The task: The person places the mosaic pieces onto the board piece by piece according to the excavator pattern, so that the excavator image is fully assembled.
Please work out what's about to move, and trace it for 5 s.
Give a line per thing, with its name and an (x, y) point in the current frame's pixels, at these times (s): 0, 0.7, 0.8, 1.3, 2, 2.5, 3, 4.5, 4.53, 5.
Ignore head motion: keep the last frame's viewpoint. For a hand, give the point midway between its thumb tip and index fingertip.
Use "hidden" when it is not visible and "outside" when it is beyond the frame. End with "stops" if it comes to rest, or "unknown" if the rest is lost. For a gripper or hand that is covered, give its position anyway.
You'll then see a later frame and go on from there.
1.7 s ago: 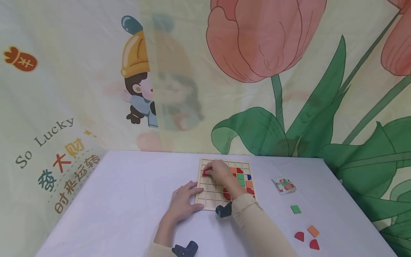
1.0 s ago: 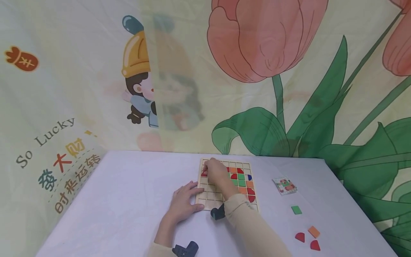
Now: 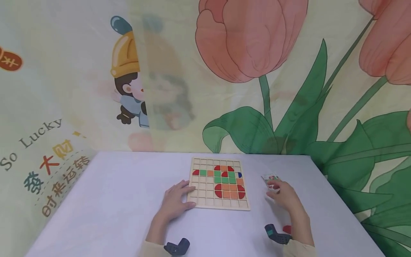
green square tile: (283, 203) (282, 201) (281, 201) (273, 200) (267, 198) (254, 188) (207, 179) (195, 180) stops
right hand: (266, 190) (281, 202) (280, 202) (271, 202) (268, 199) (253, 187) (207, 178) (197, 179) (197, 180) (244, 189)

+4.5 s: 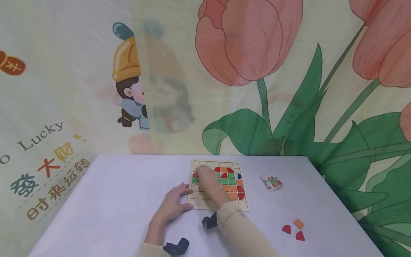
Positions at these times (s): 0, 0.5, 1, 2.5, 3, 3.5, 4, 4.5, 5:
orange square tile: (299, 223) (299, 223) (299, 224) (263, 196) (240, 186) (197, 186) stops
right hand: (197, 181) (244, 189) (293, 217) (261, 198) (236, 186) (195, 186) (195, 188) (194, 187) (208, 193)

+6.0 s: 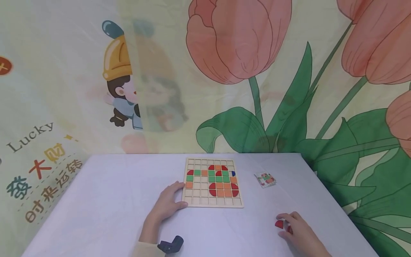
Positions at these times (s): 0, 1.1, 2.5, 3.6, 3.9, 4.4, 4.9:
red quarter-circle tile: (279, 224) (251, 195) (219, 190) (189, 191) stops
red quarter-circle tile: (290, 230) (255, 195) stops
right hand: (278, 228) (248, 197) (216, 190) (187, 189) (187, 190) (193, 188) (247, 193)

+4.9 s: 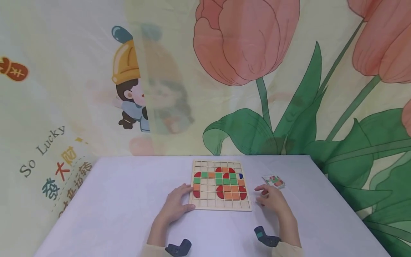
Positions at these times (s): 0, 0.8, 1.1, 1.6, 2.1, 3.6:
red quarter-circle tile: (263, 199) (262, 195) (262, 192) (263, 191) (247, 185) (204, 194)
right hand: (255, 196) (258, 196) (259, 195) (260, 193) (243, 185) (202, 192)

